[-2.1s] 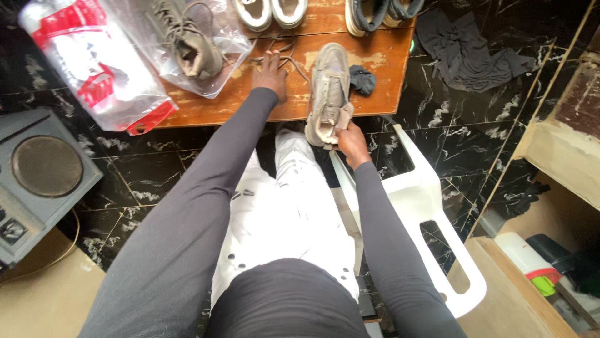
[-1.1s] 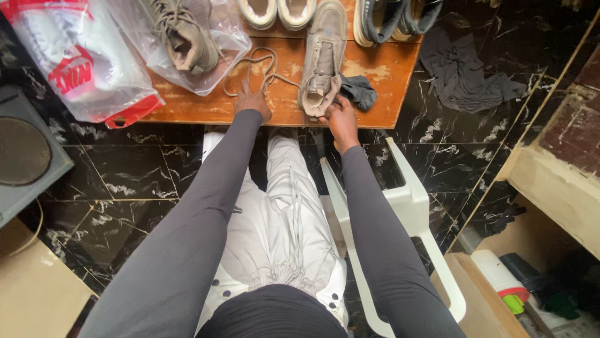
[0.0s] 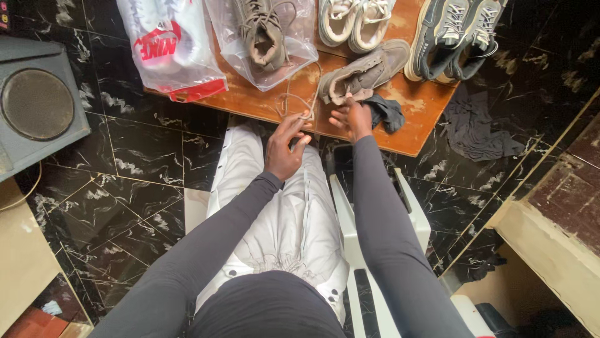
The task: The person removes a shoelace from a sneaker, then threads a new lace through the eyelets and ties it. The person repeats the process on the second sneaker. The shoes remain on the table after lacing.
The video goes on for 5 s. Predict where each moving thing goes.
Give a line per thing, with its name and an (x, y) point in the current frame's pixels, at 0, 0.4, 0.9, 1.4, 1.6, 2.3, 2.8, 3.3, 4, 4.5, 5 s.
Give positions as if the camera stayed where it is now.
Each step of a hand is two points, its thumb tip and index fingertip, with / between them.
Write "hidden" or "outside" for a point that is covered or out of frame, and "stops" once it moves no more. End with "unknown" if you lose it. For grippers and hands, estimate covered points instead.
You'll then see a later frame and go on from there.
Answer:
unlaced grey-brown sneaker: (364, 73) (352, 69) (356, 73) (356, 73) (356, 73) (356, 73) (356, 73) (356, 73) (356, 73) (356, 73) hidden
laced grey-brown sneaker: (261, 33) (261, 33) (251, 16) (240, 30) (232, 26) outside outside outside (393, 126) (286, 161) (258, 161)
loose brown shoelace: (298, 99) (262, 97) (238, 101) (213, 115) stops
left hand: (306, 138)/(308, 113) (271, 127)/(271, 110) (252, 131)/(246, 118) (246, 102)/(252, 92) (246, 81)/(258, 73) (248, 46)/(262, 23) (224, 42)/(265, 17) (293, 64)/(321, 36) (290, 130)/(313, 102) (245, 88)/(261, 80) (228, 86)/(252, 75)
right hand: (350, 96)/(342, 105) (343, 88)/(345, 91) (272, 55)/(288, 57) (272, 76)/(275, 71) (258, 81)/(259, 79) (254, 72)/(260, 60) (258, 80)/(286, 54) (306, 91)/(362, 50) (295, 145)/(290, 118) (305, 155)/(302, 145) (264, 148)/(275, 140)

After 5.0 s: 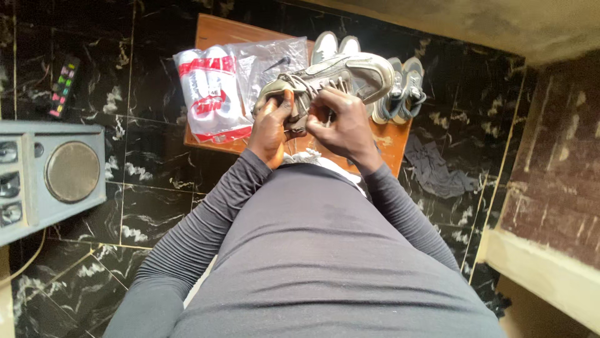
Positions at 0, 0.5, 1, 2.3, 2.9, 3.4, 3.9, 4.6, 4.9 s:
laced grey-brown sneaker: (323, 86) (331, 87) (339, 91) (341, 87) (342, 92) (338, 92) (338, 90) (336, 88) (349, 96)
left hand: (286, 93)/(295, 93) (297, 95)/(303, 98) (302, 93)/(308, 100) (304, 97)/(310, 104) (308, 101)/(310, 108) (305, 103)/(307, 110) (301, 97)/(304, 105) (310, 108)/(307, 112) (321, 116)/(319, 116)
right hand: (310, 114)/(316, 111) (317, 111)/(321, 111) (330, 109)/(329, 109) (324, 113)/(326, 109) (324, 109)/(326, 108) (323, 114)/(326, 112) (322, 120)/(325, 117) (325, 126)/(324, 123) (332, 127)/(334, 127)

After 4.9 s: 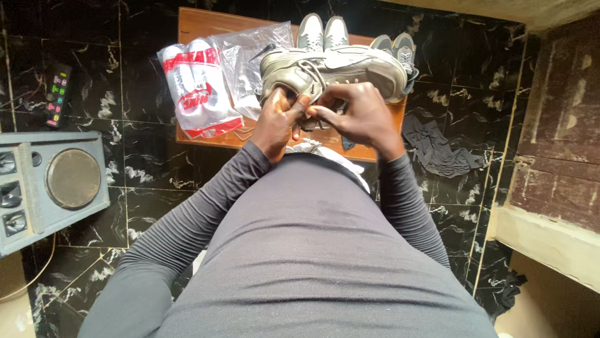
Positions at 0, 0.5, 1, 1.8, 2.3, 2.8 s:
laced grey-brown sneaker: (333, 75) (341, 83) (327, 77) (324, 83) (312, 61) (325, 75)
left hand: (305, 98)/(304, 99) (304, 95)/(305, 104) (307, 103)/(302, 99) (296, 90)/(297, 98) (278, 86)/(276, 76) (285, 110)/(288, 89)
right hand: (317, 109)/(320, 109) (324, 113)/(324, 109) (314, 107)/(319, 106) (306, 110)/(313, 104) (331, 126)/(331, 121) (366, 94)/(358, 90)

